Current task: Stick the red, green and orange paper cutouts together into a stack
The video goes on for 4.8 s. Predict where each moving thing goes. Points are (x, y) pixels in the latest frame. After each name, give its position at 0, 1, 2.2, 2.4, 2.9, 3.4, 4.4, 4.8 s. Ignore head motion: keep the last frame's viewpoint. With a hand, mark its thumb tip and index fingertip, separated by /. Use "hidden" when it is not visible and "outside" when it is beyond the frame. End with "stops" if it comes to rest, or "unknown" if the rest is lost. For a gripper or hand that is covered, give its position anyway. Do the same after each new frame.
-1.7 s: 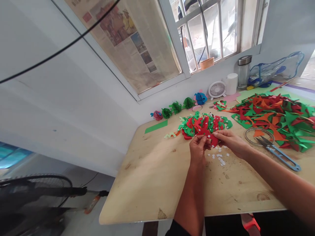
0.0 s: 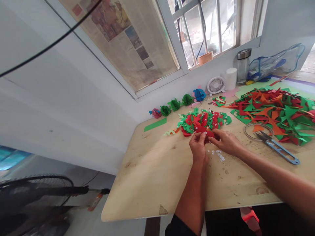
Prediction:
left hand: (206, 132)/(204, 135) (206, 132)/(204, 134) (207, 134)/(206, 134) (207, 134)/(207, 134) (206, 134)/(208, 134) (205, 132)/(205, 134) (212, 134)/(213, 138) (211, 134)/(211, 137)
right hand: (209, 139)/(213, 140) (210, 139)/(214, 140) (210, 133)/(213, 137) (211, 132)/(214, 136) (211, 133)/(212, 135) (212, 133)/(212, 135) stops

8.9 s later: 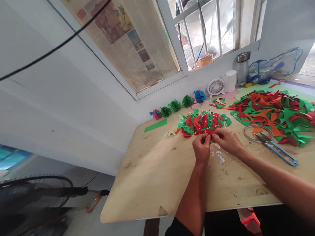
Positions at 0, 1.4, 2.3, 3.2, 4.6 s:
stack of red, green and orange paper cutouts: (211, 135) (210, 134) (210, 137) (213, 138) (217, 143)
right hand: (213, 136)/(216, 141) (213, 137)/(214, 139) (215, 136)/(216, 139) (215, 128)/(214, 135) (210, 135)/(212, 138)

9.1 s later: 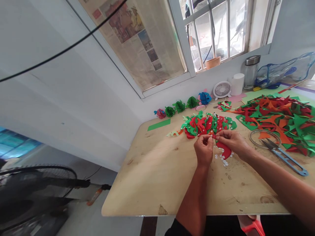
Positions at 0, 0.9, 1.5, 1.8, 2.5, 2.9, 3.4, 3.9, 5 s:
stack of red, green and orange paper cutouts: (223, 147) (222, 148) (223, 148) (222, 148) (223, 145) (224, 144) (220, 143) (221, 138) (218, 133)
left hand: (211, 138)/(212, 138) (212, 137)/(210, 140) (214, 140)/(215, 141) (212, 138)/(213, 141) (215, 137)/(215, 141) (223, 141)/(221, 143) (221, 140)/(218, 144) (224, 143)/(220, 142) (215, 140)/(213, 134)
right hand: (214, 137)/(216, 139) (214, 137)/(216, 140) (215, 137)/(216, 140) (214, 138)/(215, 141) (217, 134)/(218, 136) (218, 133)/(219, 134) (218, 134)/(218, 137) (220, 130)/(221, 133) (216, 135)/(219, 139)

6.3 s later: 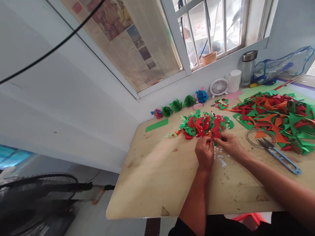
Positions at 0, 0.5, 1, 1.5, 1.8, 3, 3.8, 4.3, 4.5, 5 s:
left hand: (212, 142)/(213, 140) (212, 141)/(211, 139) (211, 141)/(211, 140) (211, 141)/(211, 141) (211, 141)/(211, 143) (210, 141)/(211, 142) (211, 142)/(212, 141) (211, 141)/(209, 135) (212, 142)/(211, 135) (212, 143)/(214, 138)

